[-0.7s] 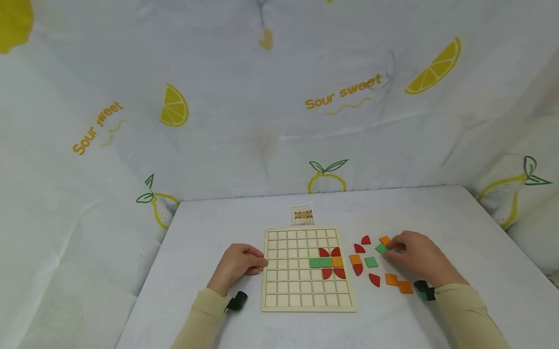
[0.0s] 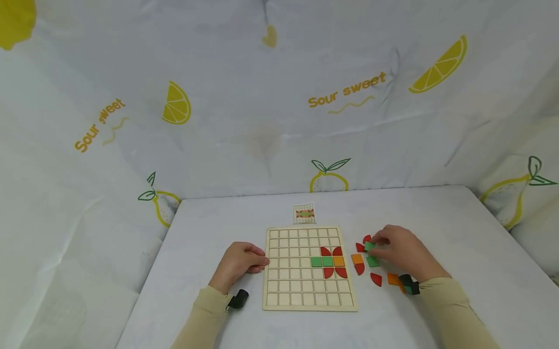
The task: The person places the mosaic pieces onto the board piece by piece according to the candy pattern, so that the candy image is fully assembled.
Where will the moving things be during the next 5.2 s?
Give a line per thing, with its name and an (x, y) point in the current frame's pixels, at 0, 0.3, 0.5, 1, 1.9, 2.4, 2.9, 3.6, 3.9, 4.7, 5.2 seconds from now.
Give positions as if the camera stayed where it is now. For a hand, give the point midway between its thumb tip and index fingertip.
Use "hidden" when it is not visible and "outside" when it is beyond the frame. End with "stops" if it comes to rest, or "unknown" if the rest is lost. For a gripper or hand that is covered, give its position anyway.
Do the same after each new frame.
green square tile: (369, 247) (342, 245) (325, 249) (306, 260) stops
green square tile: (372, 262) (372, 262) (372, 262) (372, 262) (372, 262) (373, 262) (373, 262) (364, 257) (344, 253) (297, 258) (294, 259)
right hand: (377, 253) (349, 252) (333, 254) (314, 265) (316, 263) (365, 261) (384, 266) (374, 261) (354, 257) (306, 261) (304, 263)

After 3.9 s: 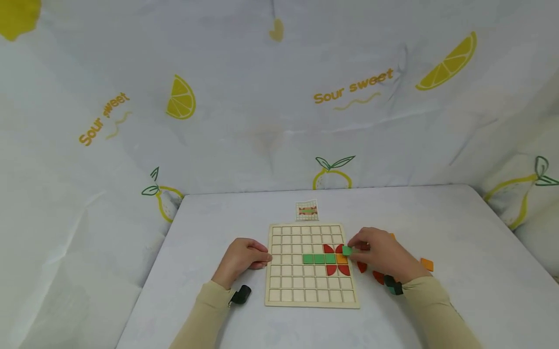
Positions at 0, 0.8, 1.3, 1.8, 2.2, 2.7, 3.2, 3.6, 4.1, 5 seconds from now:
green square tile: (347, 251) (300, 255) stops
orange square tile: (392, 236) (392, 236) (392, 236) (392, 236) (392, 236) (391, 236) (390, 236) (390, 236) (382, 234) (322, 246)
right hand: (357, 255) (309, 258) (307, 260) (305, 262) (311, 256) (369, 237) (396, 238) (399, 239) (390, 239) (329, 249)

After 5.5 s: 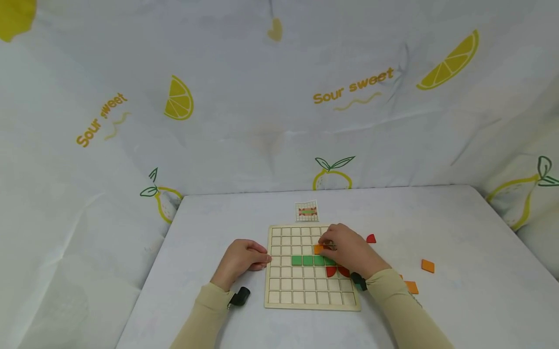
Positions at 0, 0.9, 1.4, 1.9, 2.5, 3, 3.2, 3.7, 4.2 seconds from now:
orange square tile: (428, 266) (428, 266) (428, 265) (428, 265) (377, 254) (335, 256) (326, 262) (320, 270) (320, 272)
right hand: (327, 252) (361, 250) (424, 261) (438, 268) (385, 259) (343, 261) (335, 266) (330, 275) (329, 277)

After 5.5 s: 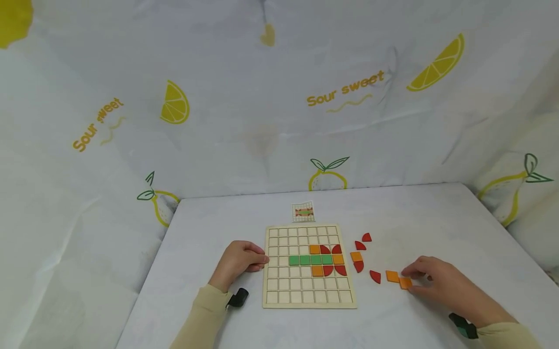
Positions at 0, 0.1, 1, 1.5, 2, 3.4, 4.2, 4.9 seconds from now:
orange square tile: (406, 283) (405, 282) (374, 257) (325, 246) (307, 248) stops
right hand: (413, 285) (413, 285) (380, 262) (330, 249) (313, 251) (343, 255) (401, 280) (392, 274)

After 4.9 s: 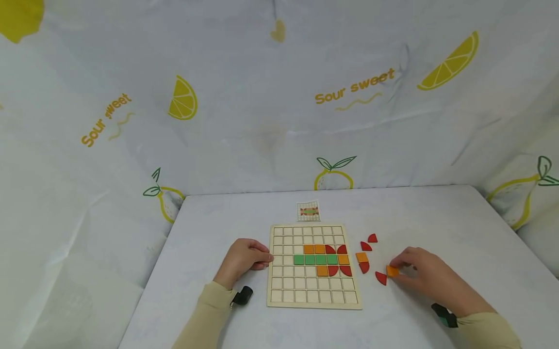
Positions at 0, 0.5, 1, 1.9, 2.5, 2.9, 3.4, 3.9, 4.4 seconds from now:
orange square tile: (393, 271) (346, 260) (317, 263) (310, 270) stops
red quarter-circle tile: (373, 238) (373, 238) (373, 238) (373, 238) (373, 238) (373, 238) (372, 238) (372, 239) (360, 237)
right hand: (398, 276) (355, 267) (324, 268) (318, 275) (338, 255) (370, 240) (382, 240) (382, 241) (369, 241)

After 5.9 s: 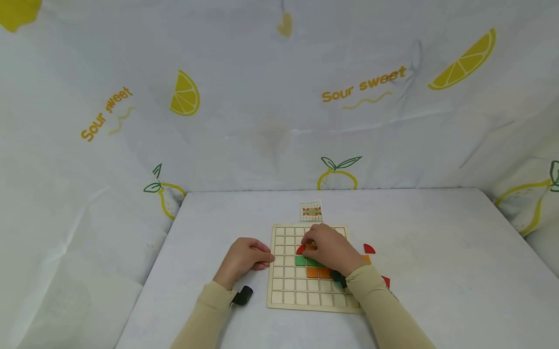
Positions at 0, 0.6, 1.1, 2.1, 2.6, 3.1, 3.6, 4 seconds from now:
red quarter-circle tile: (387, 281) (387, 281) (386, 281) (385, 282) (381, 273) (336, 258) (306, 266) (301, 270)
right hand: (309, 253) (309, 253) (349, 251) (397, 291) (391, 281) (347, 266) (317, 272) (312, 275)

